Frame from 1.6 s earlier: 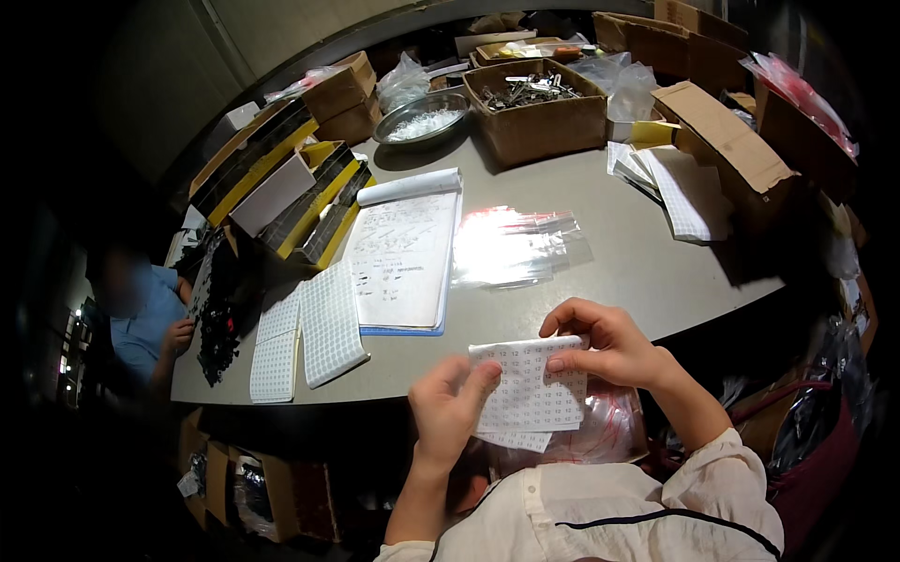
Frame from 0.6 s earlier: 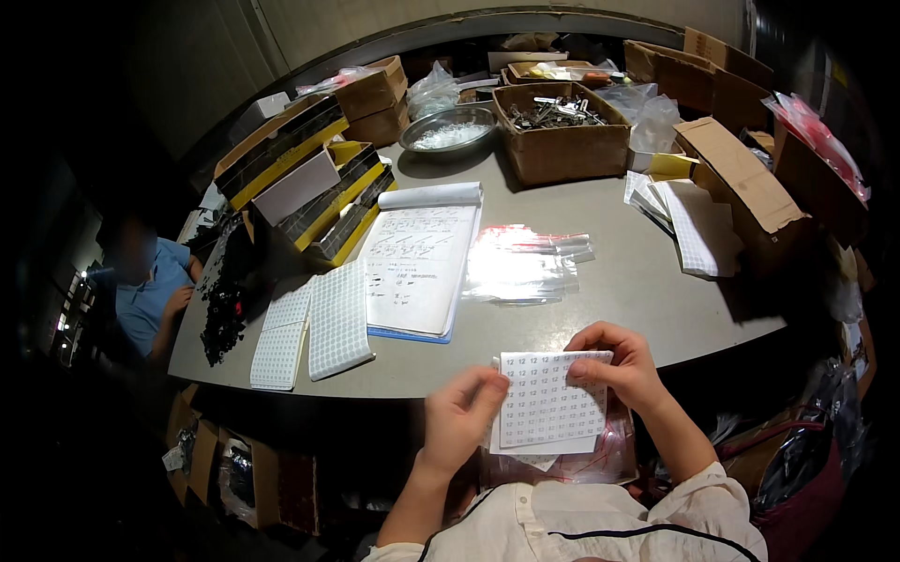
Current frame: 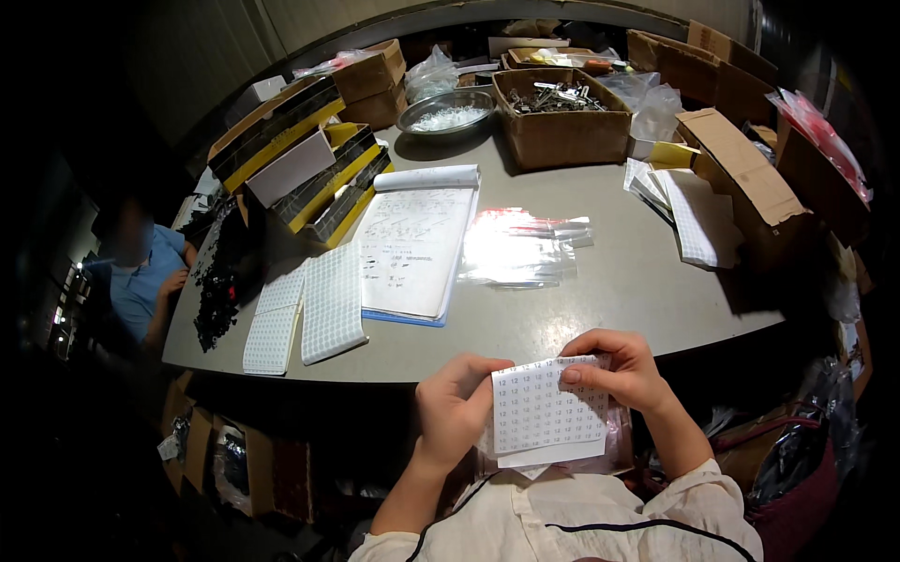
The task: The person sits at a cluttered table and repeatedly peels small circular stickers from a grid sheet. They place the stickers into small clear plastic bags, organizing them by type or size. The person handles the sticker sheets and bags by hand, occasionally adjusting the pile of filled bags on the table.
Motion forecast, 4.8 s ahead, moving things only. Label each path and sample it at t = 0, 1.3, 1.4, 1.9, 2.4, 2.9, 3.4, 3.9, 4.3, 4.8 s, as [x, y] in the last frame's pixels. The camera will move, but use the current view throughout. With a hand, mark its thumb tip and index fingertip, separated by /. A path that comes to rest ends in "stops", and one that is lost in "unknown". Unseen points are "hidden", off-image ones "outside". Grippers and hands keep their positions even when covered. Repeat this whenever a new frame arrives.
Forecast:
numbered sticker sheets: [548, 410] [532, 351] [531, 351] [515, 339] [522, 344] stops
small clear zip bag: hidden hidden hidden hidden hidden hidden hidden [542, 248] [563, 251] [563, 246]
left hand: [499, 377]/[503, 366] [526, 308]/[525, 307] [523, 307]/[523, 307] [516, 296]/[520, 304] [522, 302]/[526, 306] stops
right hand: [566, 378]/[561, 364] [575, 313]/[573, 298] [573, 312]/[571, 296] [572, 334]/[562, 326] [591, 234]/[580, 190] [620, 268]/[588, 239] [589, 260]/[580, 233] [581, 249]/[584, 237] [588, 248]/[605, 239] [569, 263]/[551, 246]

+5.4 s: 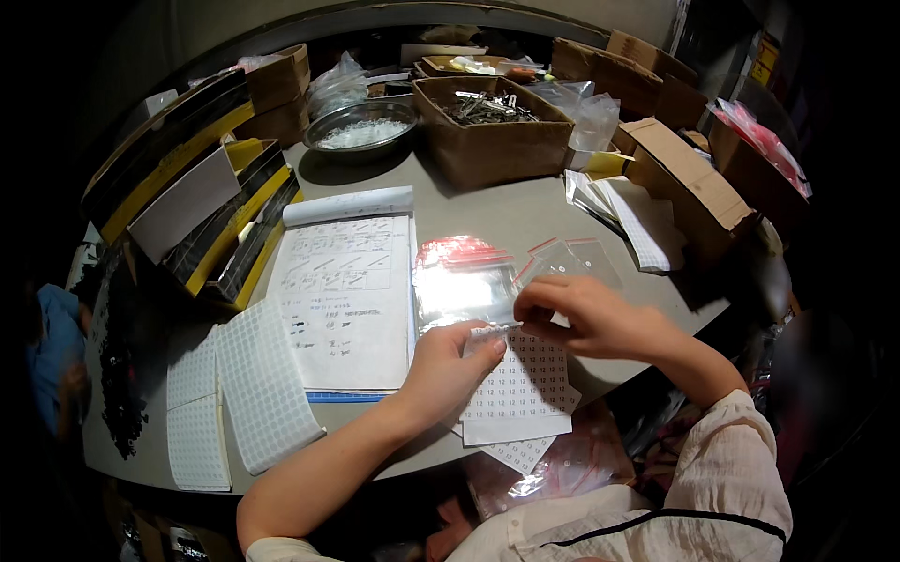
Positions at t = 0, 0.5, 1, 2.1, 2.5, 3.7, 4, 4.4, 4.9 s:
small clear zip bag: hidden hidden hidden hidden hidden [511, 280] [508, 275] [524, 267] hidden
left hand: [502, 345]/[504, 343] [500, 335]/[511, 359] [504, 343]/[512, 364] [511, 346]/[517, 363] [512, 355]/[523, 363] [499, 341]/[514, 363] stops
right hand: [535, 328]/[528, 311] [545, 356]/[526, 343] [505, 295]/[506, 285] [529, 272]/[525, 252] [506, 282]/[492, 256] [536, 265]/[538, 263] [541, 270]/[538, 264] [549, 255]/[552, 246] [537, 262]/[535, 244]

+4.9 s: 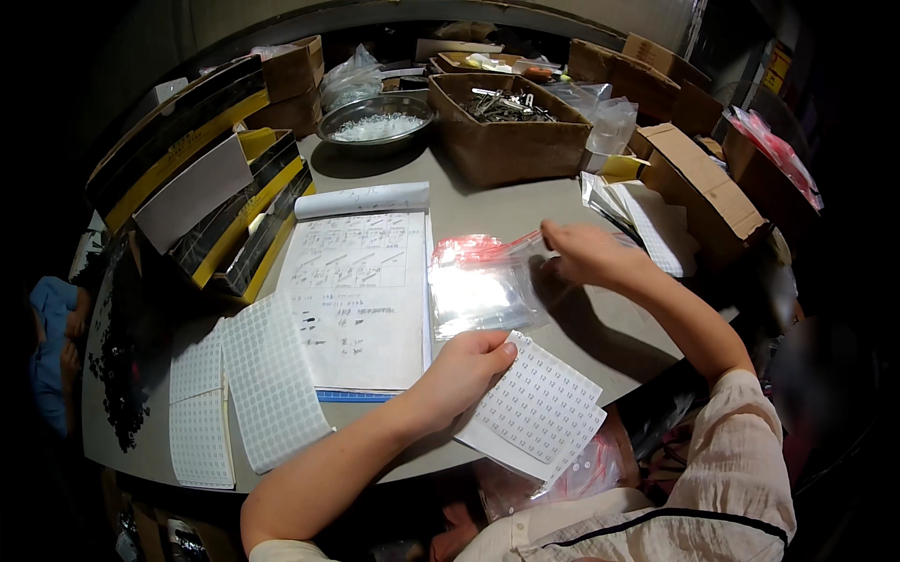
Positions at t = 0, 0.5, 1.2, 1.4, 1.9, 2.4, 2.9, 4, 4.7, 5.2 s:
numbered sticker sheets: [534, 405] [535, 413] [534, 414] [536, 415] [537, 411] [532, 386] [549, 380] [545, 398] [527, 408] [527, 409]
small clear zip bag: hidden hidden [504, 281] [536, 263] [536, 265] hidden hidden hidden hidden hidden
left hand: [520, 352]/[531, 367] [520, 357]/[532, 365] [519, 354]/[530, 368] [520, 355]/[530, 371] [518, 351]/[526, 367] [503, 330]/[524, 324] [507, 350]/[528, 345] [520, 365]/[532, 354] [505, 371]/[521, 356] [514, 368]/[525, 354]
right hand: [552, 264]/[551, 246] [526, 342]/[527, 328] [541, 281]/[539, 269] [556, 257]/[557, 245] [540, 267]/[538, 246] [578, 401]/[574, 349] [604, 338]/[600, 306] [573, 353]/[570, 344] [568, 365]/[561, 338] [582, 359]/[579, 342]

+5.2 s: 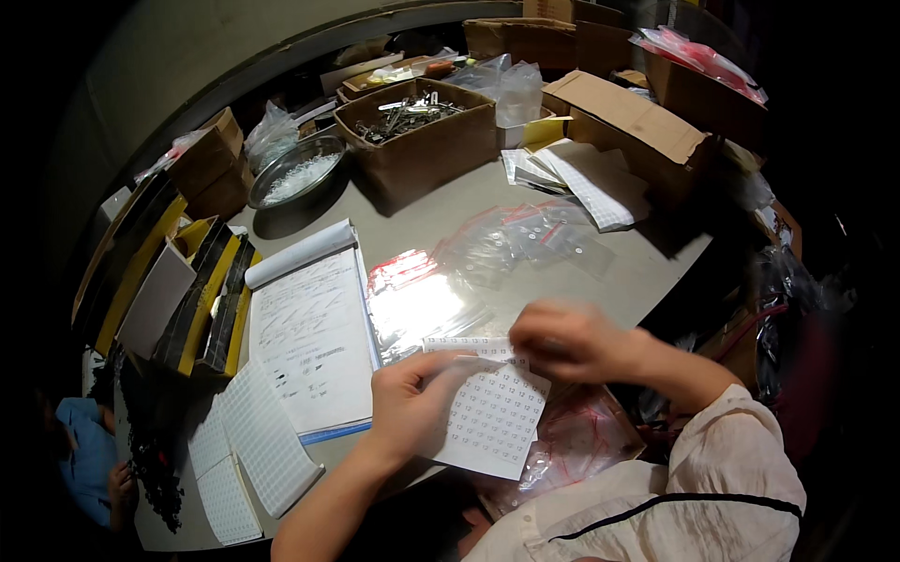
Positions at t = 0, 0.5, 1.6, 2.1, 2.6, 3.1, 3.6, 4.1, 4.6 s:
small clear zip bag: [588, 254] [583, 235] [549, 337] [549, 337] hidden hidden hidden hidden hidden
small clear zip bag: hidden hidden [553, 240] [579, 289] [575, 337] [550, 335] [518, 332] [518, 332] hidden
small clear zip bag: hidden hidden hidden hidden hidden hidden [524, 254] [516, 247] [545, 339]
left hand: [464, 371]/[473, 355] [459, 367]/[467, 357] [445, 357]/[456, 348] [446, 357]/[457, 347] [448, 362]/[458, 349] [461, 384]/[475, 368] [460, 372]/[470, 363] [461, 369]/[469, 360] [442, 377]/[458, 361]
right hand: [536, 343]/[526, 328] [591, 246]/[599, 237] [580, 253]/[588, 242] [590, 294]/[585, 278] [598, 332]/[604, 293] [551, 352]/[546, 335] [529, 360]/[526, 351] [540, 251]/[546, 244] [568, 349]/[580, 316]

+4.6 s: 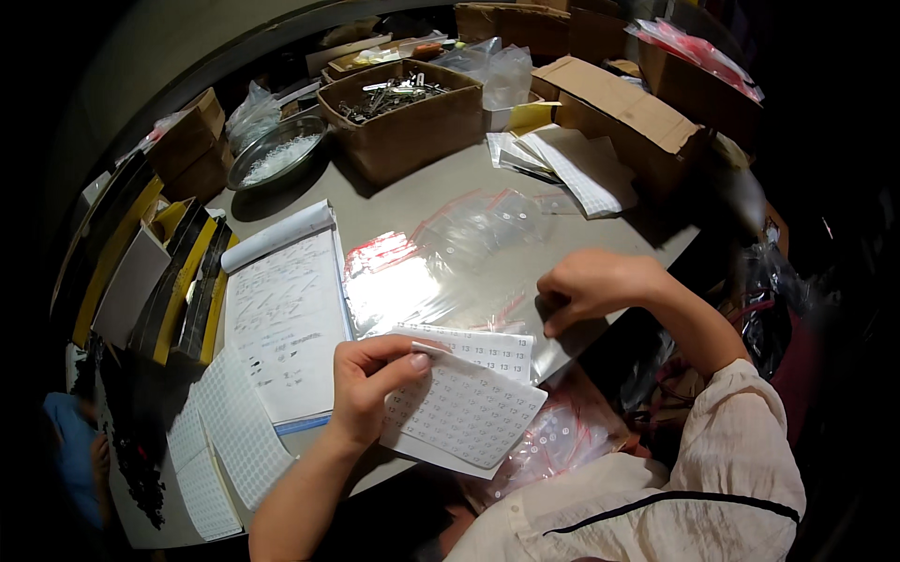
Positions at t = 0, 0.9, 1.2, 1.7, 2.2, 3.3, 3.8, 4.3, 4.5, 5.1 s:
numbered sticker sheets: [464, 402] [466, 389] [468, 387] [464, 382] [466, 390] [482, 406] stops
small clear zip bag: hidden hidden hidden hidden hidden [505, 262] [505, 262] [502, 258] [522, 313] [523, 326]
left hand: [421, 364]/[438, 348] [423, 353]/[439, 343] [421, 347]/[432, 350] [419, 338]/[429, 342] [436, 349]/[446, 352] [455, 384]/[470, 371] [458, 373]/[467, 360] [457, 366]/[467, 359] [457, 369]/[467, 361] [460, 373]/[465, 362]
right hand: [551, 337]/[564, 304] [515, 333]/[512, 308] [528, 331]/[510, 306] [511, 278]/[507, 266] [552, 325]/[548, 313] [539, 337]/[520, 307] [504, 356]/[491, 350] [527, 260]/[530, 247] [527, 282]/[540, 262] [517, 230]/[543, 213]

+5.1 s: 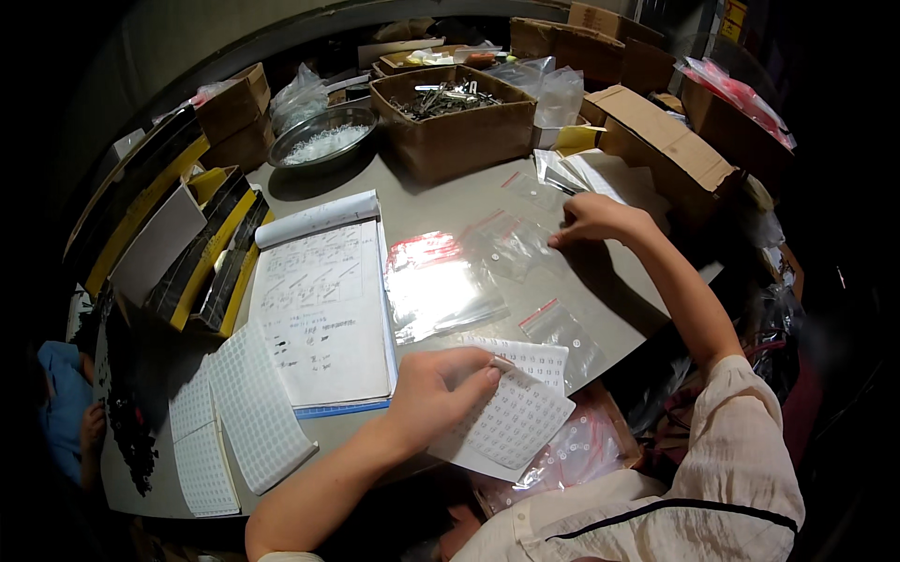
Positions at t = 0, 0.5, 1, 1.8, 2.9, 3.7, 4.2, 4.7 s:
numbered sticker sheets: [510, 409] [515, 422] [511, 429] [514, 418] [499, 473] [491, 486] [510, 444] [512, 428]
black pen: [562, 187] [562, 187] [562, 187] [562, 187] [562, 187] [562, 187] [570, 199] [581, 216]
small clear zip bag: [590, 214] [590, 214] [590, 214] [590, 214] [590, 214] [590, 214] [579, 219] [578, 239]
small clear zip bag: [529, 242] [547, 349] [549, 349] [552, 349] hidden hidden hidden hidden
small clear zip bag: hidden [517, 245] [517, 245] [518, 245] [538, 327] hidden hidden hidden
left hand: [494, 377]/[497, 367] [498, 402]/[509, 393] [501, 393]/[504, 383] [498, 390]/[501, 386] [499, 449]/[504, 439] [480, 469]/[491, 465] [491, 423]/[502, 418] [493, 406]/[505, 400]
right hand: [554, 246]/[579, 234] [570, 359]/[577, 341] [519, 382]/[517, 355] [545, 243]/[561, 231] [582, 352]/[569, 300] [615, 357]/[587, 354] [569, 233]/[577, 189] [588, 297]/[570, 259]

